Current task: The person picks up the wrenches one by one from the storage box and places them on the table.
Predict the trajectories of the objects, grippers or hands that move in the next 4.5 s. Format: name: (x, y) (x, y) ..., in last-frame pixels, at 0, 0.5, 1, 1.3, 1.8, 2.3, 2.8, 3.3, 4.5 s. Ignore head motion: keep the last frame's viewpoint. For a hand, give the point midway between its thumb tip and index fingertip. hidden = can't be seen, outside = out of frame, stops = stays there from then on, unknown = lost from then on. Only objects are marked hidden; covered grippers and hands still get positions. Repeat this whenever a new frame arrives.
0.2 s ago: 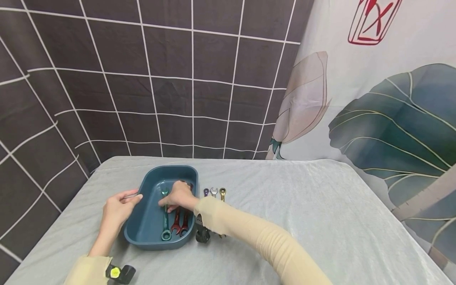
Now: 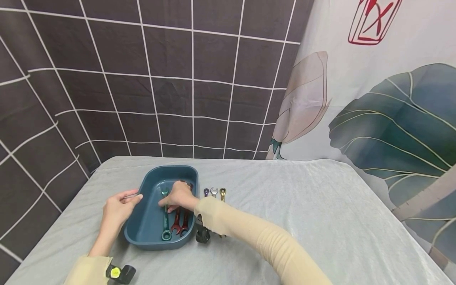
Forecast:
right hand: (166, 205) (164, 206) (165, 205) (164, 205) (163, 203) (161, 201) (161, 203) (161, 203) (169, 195)

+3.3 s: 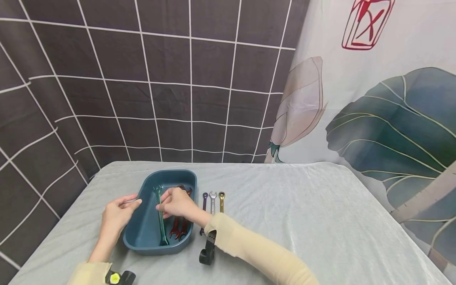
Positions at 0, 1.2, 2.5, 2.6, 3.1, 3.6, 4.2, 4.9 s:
green wrench: (160, 215) (168, 211) (186, 200) (187, 199) (194, 198) (199, 198) (208, 202) (216, 206)
right hand: (160, 207) (168, 199) (188, 187) (190, 186) (197, 186) (202, 187) (210, 190) (217, 196)

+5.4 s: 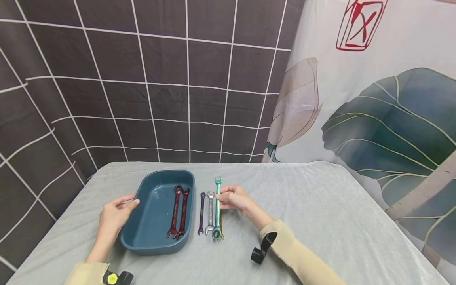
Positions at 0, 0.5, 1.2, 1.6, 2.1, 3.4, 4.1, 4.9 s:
green wrench: (217, 208) (221, 208) (224, 209) (227, 209) (229, 209) (228, 211) stops
right hand: (219, 197) (221, 197) (225, 198) (228, 198) stops

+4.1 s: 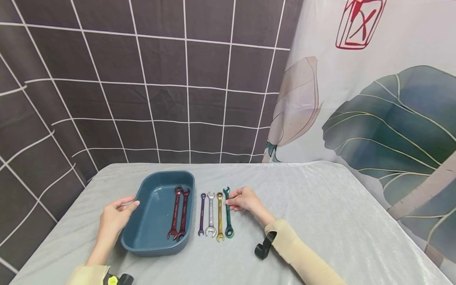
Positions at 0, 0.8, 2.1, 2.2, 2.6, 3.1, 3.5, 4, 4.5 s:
right hand: (230, 203) (228, 201) (216, 201) (215, 201) (207, 200) (200, 197) (196, 198) (190, 199) (186, 199)

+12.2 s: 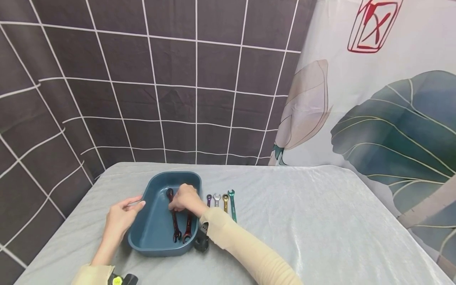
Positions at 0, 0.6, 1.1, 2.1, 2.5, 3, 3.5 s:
red wrench: (174, 215) (176, 214) (173, 211) (167, 207) (166, 208) (169, 208) (174, 207)
right hand: (174, 209) (174, 209) (170, 204) (164, 199) (163, 200) (167, 199) (173, 198)

